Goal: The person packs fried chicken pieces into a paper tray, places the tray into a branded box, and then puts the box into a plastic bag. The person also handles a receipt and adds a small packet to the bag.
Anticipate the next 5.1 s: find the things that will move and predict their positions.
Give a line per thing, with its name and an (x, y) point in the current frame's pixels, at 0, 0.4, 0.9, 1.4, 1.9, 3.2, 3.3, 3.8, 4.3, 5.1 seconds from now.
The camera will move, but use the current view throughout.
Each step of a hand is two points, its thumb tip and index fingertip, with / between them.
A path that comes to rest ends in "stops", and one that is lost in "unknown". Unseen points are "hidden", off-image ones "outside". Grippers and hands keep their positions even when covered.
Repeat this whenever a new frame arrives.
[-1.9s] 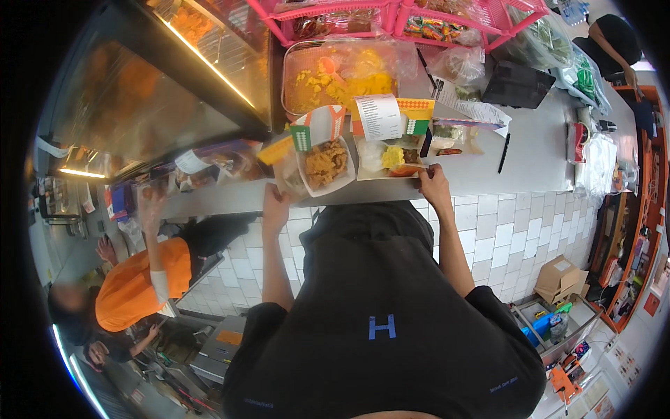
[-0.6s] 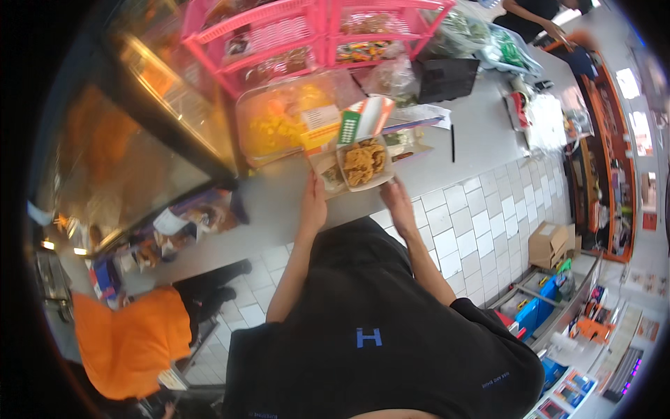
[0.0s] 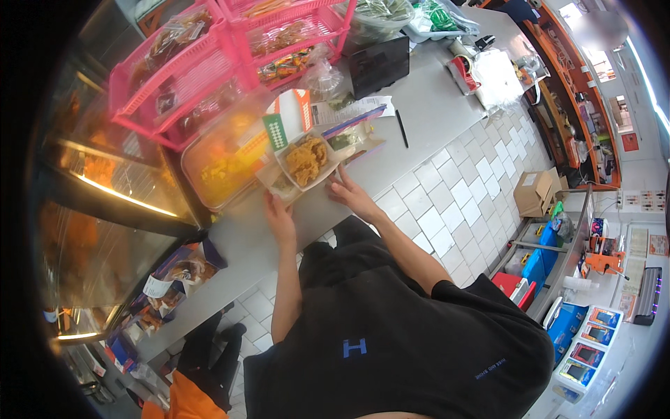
open purple and pink rice box: (353, 137) (347, 146) (350, 124) stops
black pen: (402, 129) (402, 129) (402, 129) (413, 127) (338, 244) (480, 118) (466, 111) (439, 106) (442, 112) (444, 108)
long white order receipt: (156, 286) (156, 286) (156, 286) (156, 286) (154, 294) (427, 115) stops
left hand: (273, 196)/(267, 188) (262, 213)/(257, 209) (270, 250)/(260, 246) (239, 301)/(238, 297) (148, 290)/(134, 292) (433, 138)/(427, 104) (424, 139)/(418, 104) (430, 139)/(414, 104) stops
right hand: (336, 184)/(340, 163) (366, 149)/(373, 148) (376, 148)/(380, 137) (412, 134)/(414, 133) (345, 239)/(341, 238) (464, 119)/(463, 120) (448, 114)/(449, 115) (420, 111)/(423, 114) (424, 117)/(427, 121) (427, 117)/(432, 120)

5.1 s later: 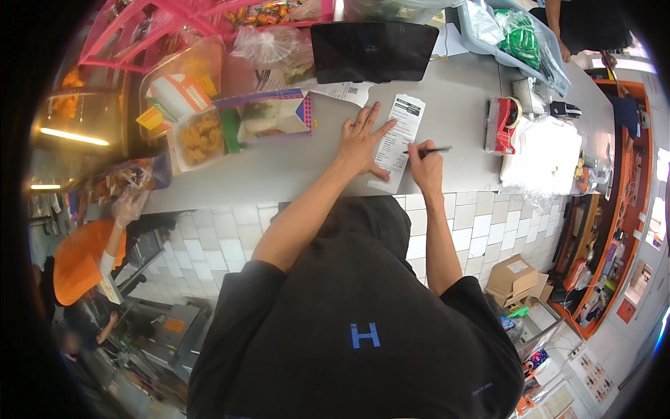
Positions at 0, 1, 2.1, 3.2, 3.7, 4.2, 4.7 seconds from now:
black pen: (428, 151) (397, 141) stops
purple Mang Katsu box: (143, 175) (143, 175) (270, 199) (309, 179) (304, 183) (282, 210) (299, 194)
left hand: (383, 179)/(394, 121) (159, 205)/(167, 202) (242, 214)/(239, 204) (278, 187)/(275, 175) (289, 204)/(255, 190) (266, 245)/(267, 221) (275, 234)/(271, 198)
right hand: (401, 147)/(409, 154) (198, 183)/(211, 182) (314, 215)/(321, 216) (358, 168)/(341, 169) (331, 196)/(337, 173) (504, 137)/(504, 139) (508, 142)/(504, 134)

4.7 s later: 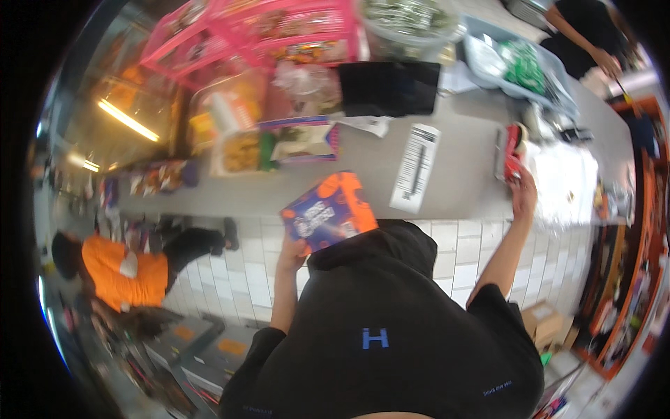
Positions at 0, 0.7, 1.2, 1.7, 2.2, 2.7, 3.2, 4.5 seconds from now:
purple Mang Katsu box: (328, 213) (350, 158) (408, 152) (454, 173) (465, 182) stops
purple Mang Katsu box: (176, 175) (176, 175) (176, 175) (176, 175) (176, 175) (176, 175) (172, 176) (216, 222)
left hand: (301, 243)/(302, 213) (321, 189)/(336, 178) (375, 181)/(371, 163) (443, 199)/(406, 159) (347, 230)/(356, 227) (190, 184)/(194, 191) (195, 180)/(186, 187) (208, 233)/(206, 225)
right hand: (525, 171)/(521, 164) (407, 204)/(410, 203) (417, 175)/(412, 172) (484, 201)/(468, 192) (476, 205)/(475, 218) (335, 208)/(341, 202) (254, 220)/(260, 208) (259, 213)/(252, 204)

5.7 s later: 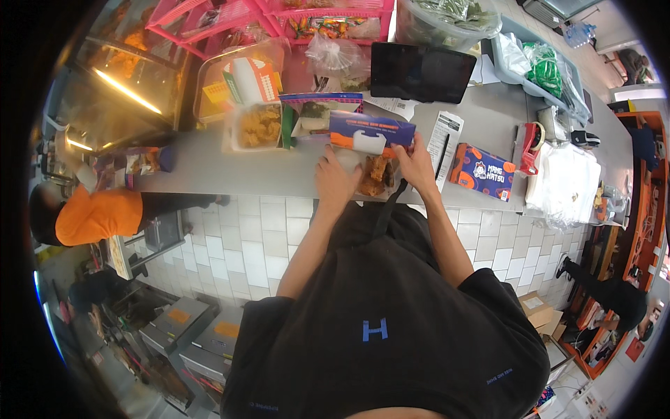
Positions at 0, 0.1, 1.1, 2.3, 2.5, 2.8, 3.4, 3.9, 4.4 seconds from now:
purple Mang Katsu box: (367, 154) (365, 157) (381, 165) (371, 172) (355, 176) (346, 200) (333, 181) (402, 129) (456, 150)
left hand: (360, 167)/(326, 144) (359, 166)/(324, 144) (343, 165)/(346, 151) (349, 188)/(336, 175) (342, 197)/(318, 187) (323, 220)/(308, 195) (296, 209)/(304, 186) (355, 151)/(373, 144) (407, 157)/(428, 159)
right hand: (393, 146)/(405, 132) (388, 146)/(406, 126) (432, 147)/(424, 132) (412, 188)/(401, 169) (390, 185)/(388, 164) (497, 169)/(505, 165) (522, 172)/(518, 172) (460, 181)/(483, 151) (462, 165)/(470, 148)

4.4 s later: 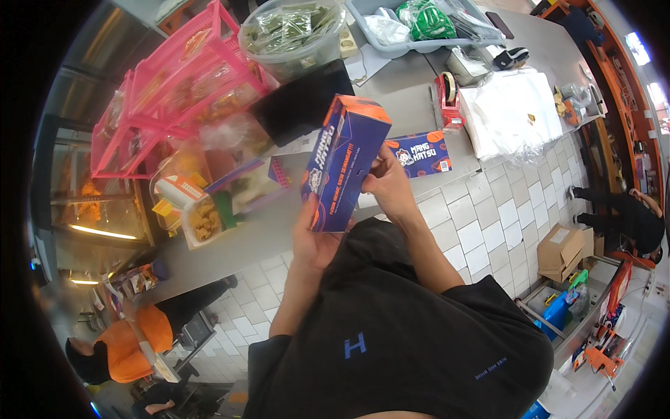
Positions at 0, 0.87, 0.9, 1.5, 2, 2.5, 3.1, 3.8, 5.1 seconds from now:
purple Mang Katsu box: (344, 162) (427, 154) stops
purple Mang Katsu box: (147, 277) (147, 277) (147, 277) (147, 277) (161, 277) (167, 287) (201, 283) (278, 235) (283, 231)
left hand: (305, 194)/(330, 183) (332, 242)/(338, 240) (320, 248)/(327, 250) (177, 283)/(181, 287) (183, 274)/(176, 275) (196, 288)/(197, 288) (225, 285)/(230, 276) (279, 248)/(280, 245) (290, 241)/(278, 236)
right hand: (349, 175)/(360, 151) (433, 177)/(436, 195) (428, 183)/(433, 201) (277, 248)/(293, 244) (195, 273)/(193, 263) (205, 259)/(207, 256) (254, 262)/(255, 256) (331, 202)/(327, 195) (331, 205)/(324, 187)

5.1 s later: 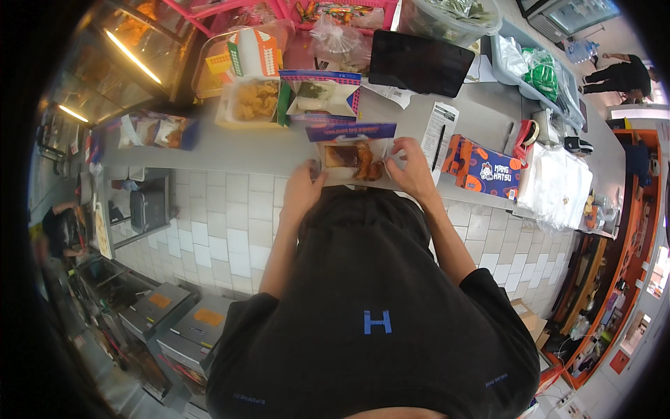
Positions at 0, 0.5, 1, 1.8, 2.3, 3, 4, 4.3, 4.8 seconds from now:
purple Mang Katsu box: (353, 156) (349, 145) (348, 168) (345, 165) (333, 189) (348, 207) (329, 193) (326, 193) (334, 168)
left hand: (324, 171)/(312, 161) (330, 140)/(298, 119) (319, 167)/(315, 157) (323, 184)/(303, 155) (311, 202)/(296, 174) (326, 197)/(316, 177) (295, 186)/(298, 169) (289, 183)/(294, 167) (294, 167)/(308, 157)
right hand: (386, 161)/(390, 142) (376, 141)/(392, 113) (383, 174)/(381, 162) (373, 183)/(374, 164) (346, 169)/(348, 153) (371, 174)/(363, 176) (528, 179)/(523, 179) (523, 152)/(515, 148) (520, 170)/(520, 173)

